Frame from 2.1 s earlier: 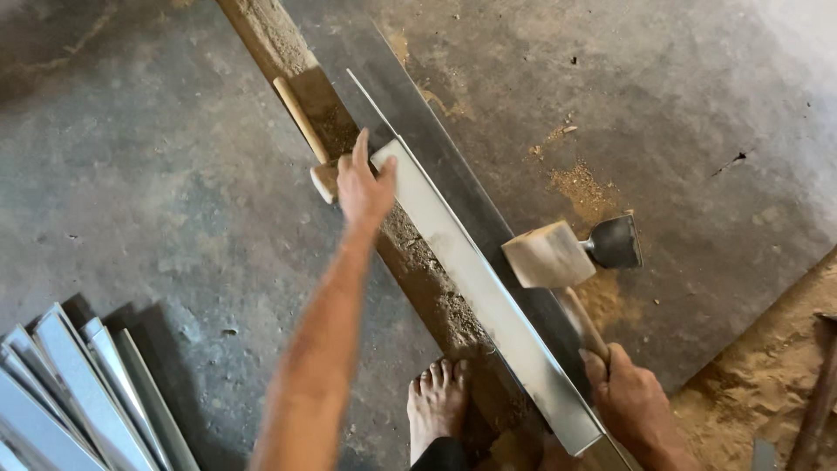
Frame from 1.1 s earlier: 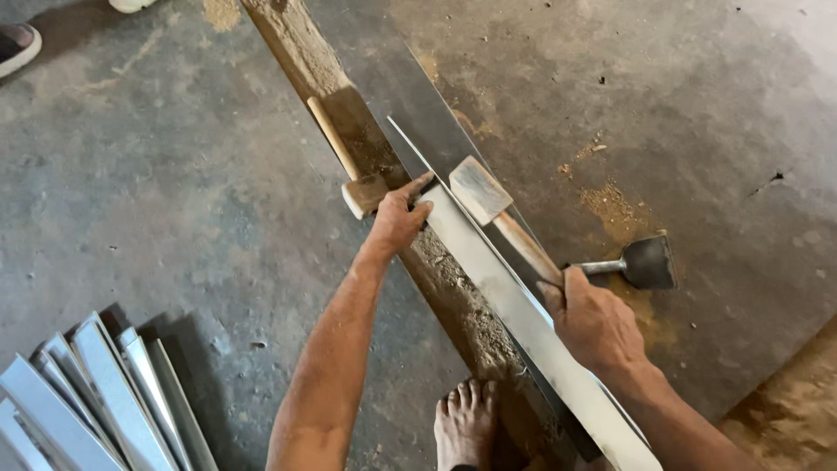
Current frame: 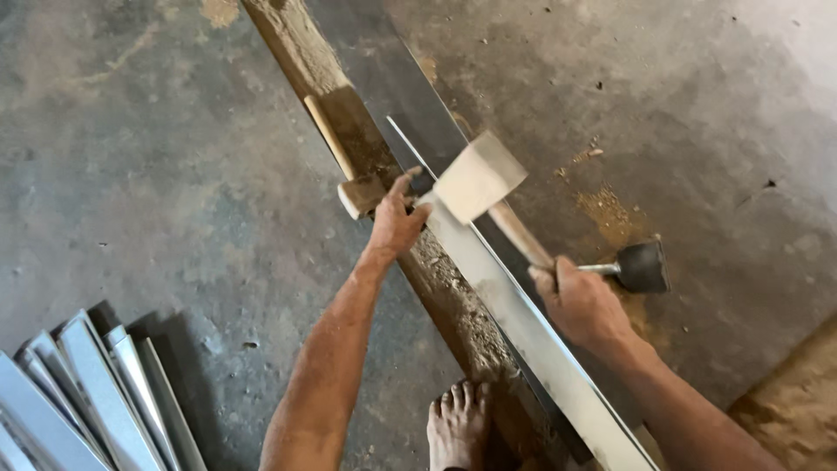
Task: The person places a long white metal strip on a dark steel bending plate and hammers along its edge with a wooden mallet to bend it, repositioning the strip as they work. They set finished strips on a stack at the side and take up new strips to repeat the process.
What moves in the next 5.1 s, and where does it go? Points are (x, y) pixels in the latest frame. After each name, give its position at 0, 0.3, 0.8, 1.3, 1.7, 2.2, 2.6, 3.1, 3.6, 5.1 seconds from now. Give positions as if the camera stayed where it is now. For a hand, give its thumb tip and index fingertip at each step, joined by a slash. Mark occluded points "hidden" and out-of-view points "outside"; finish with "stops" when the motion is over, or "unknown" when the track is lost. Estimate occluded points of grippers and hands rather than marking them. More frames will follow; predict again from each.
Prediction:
long white metal strip: (523, 332) (525, 330) (513, 316) (501, 301) (485, 286) (446, 253) (444, 253) (460, 278) (473, 256) (486, 254)
large wooden mallet: (497, 207) (521, 244) (587, 308) (603, 321) (637, 367) (646, 371) (646, 403) (717, 402) (719, 355) hidden
wide-blade steel chisel: (624, 268) (624, 268) (624, 268) (624, 268) (624, 268) (624, 268) (624, 268) (624, 268) (619, 266) (489, 119)
left hand: (429, 210)/(417, 171) (429, 200)/(414, 162) (418, 194)/(398, 164) (445, 211)/(397, 198) (437, 218)/(422, 211) (400, 189)/(386, 188) (399, 195)/(379, 192) (374, 170)/(358, 158) (434, 160)/(423, 170) (422, 164)/(436, 181)
right hand: (545, 275)/(556, 285) (573, 312)/(587, 326) (603, 369)/(623, 374) (635, 397)/(651, 405) (654, 425)/(660, 420) (681, 448)/(688, 445) outside (713, 370)/(718, 348) (585, 292)/(587, 269) (455, 132)/(463, 150)

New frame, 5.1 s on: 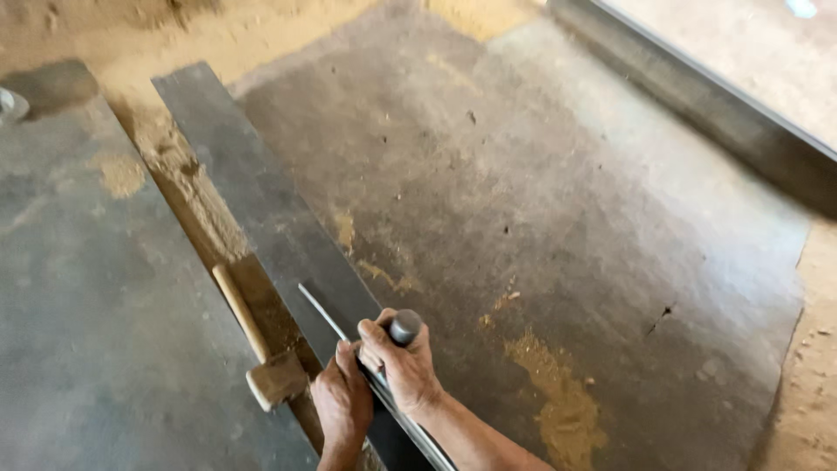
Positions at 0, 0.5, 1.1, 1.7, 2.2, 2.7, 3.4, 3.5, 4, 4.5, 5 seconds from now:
long white metal strip: (421, 438) (414, 429) (393, 406) (404, 439) (399, 431) (381, 411) (370, 399) (369, 391) (372, 379) (350, 356) (339, 345)
wide-blade steel chisel: (396, 336) (405, 334) (439, 378) (448, 424) (445, 399) (453, 407) (452, 412) (463, 431) (464, 399) (480, 423) (507, 449)
left hand: (342, 343)/(360, 353) (344, 338)/(360, 357) (344, 340)/(362, 347) (351, 348)/(355, 348) (356, 365)/(310, 333) (332, 336)/(287, 301) (364, 388)/(317, 356) (363, 374)/(316, 343) (342, 336)/(293, 310) (315, 305)/(272, 274) (307, 306)/(264, 283)
right hand: (368, 327)/(380, 344) (375, 322)/(392, 341) (393, 358)/(407, 373) (409, 400)/(427, 412) (409, 398)/(423, 413) (412, 404)/(427, 420) (413, 402)/(429, 416) (407, 414)/(425, 427) (432, 388)/(444, 405) (446, 406)/(459, 426) (480, 438)/(496, 457)

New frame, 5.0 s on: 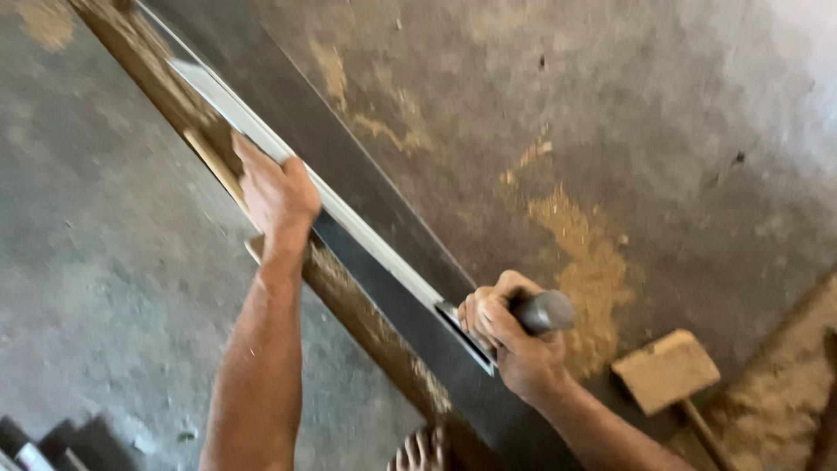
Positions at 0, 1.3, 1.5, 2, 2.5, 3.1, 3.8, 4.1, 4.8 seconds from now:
long white metal strip: (333, 209) (371, 296) (368, 283) (475, 285) (467, 278) (462, 280) (471, 288) (474, 285) (476, 282)
large wooden mallet: (680, 395) (680, 395) (680, 395) (680, 395) (661, 382) outside outside (639, 415) (564, 320)
wide-blade steel chisel: (513, 319) (600, 281) stops
left hand: (288, 167)/(231, 142) (322, 280)/(283, 219) (387, 286)/(396, 270) (517, 341)/(506, 286) (493, 297)/(479, 284) (486, 291)/(473, 281) (489, 288)/(476, 281) (483, 280)/(481, 261) (496, 322)/(488, 317)
right hand: (481, 308)/(499, 326) (530, 367)/(536, 348) (560, 389)/(560, 359) (570, 410)/(569, 398) (666, 431)/(692, 421) outside outside (650, 453)/(647, 435) (573, 369)/(586, 369)

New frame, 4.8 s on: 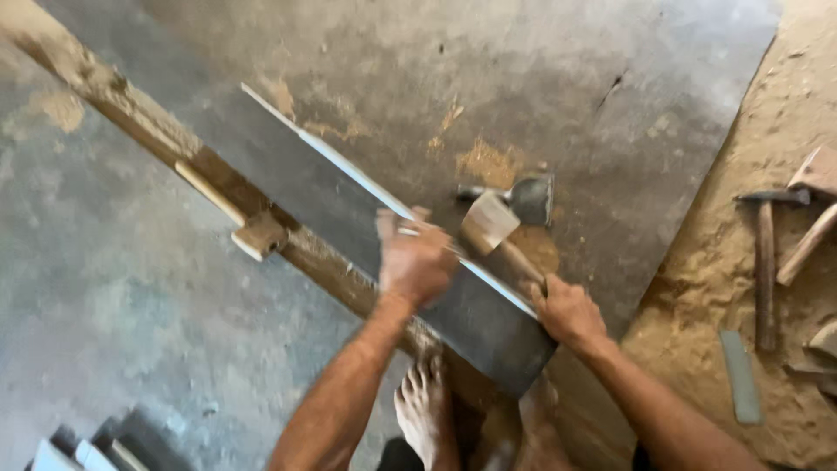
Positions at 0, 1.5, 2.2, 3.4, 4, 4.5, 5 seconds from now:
long white metal strip: (425, 229) (430, 223) (431, 229) (434, 193) (413, 252) (415, 254) (402, 250)
large wooden mallet: (507, 246) (512, 221) (401, 101) (631, 213) (522, 186) (318, 127) (473, 264)
left hand: (448, 257)/(443, 257) (470, 271)/(469, 265) (457, 235)/(433, 227) (487, 205)/(453, 169) (431, 250)/(394, 189) (396, 251)/(334, 194) (396, 247)/(336, 191)
right hand: (528, 288)/(544, 289) (533, 269)/(546, 269) (419, 168)/(435, 168) (612, 269)/(634, 264) (537, 248)/(552, 240) (359, 158)/(369, 155) (532, 310)/(532, 288)

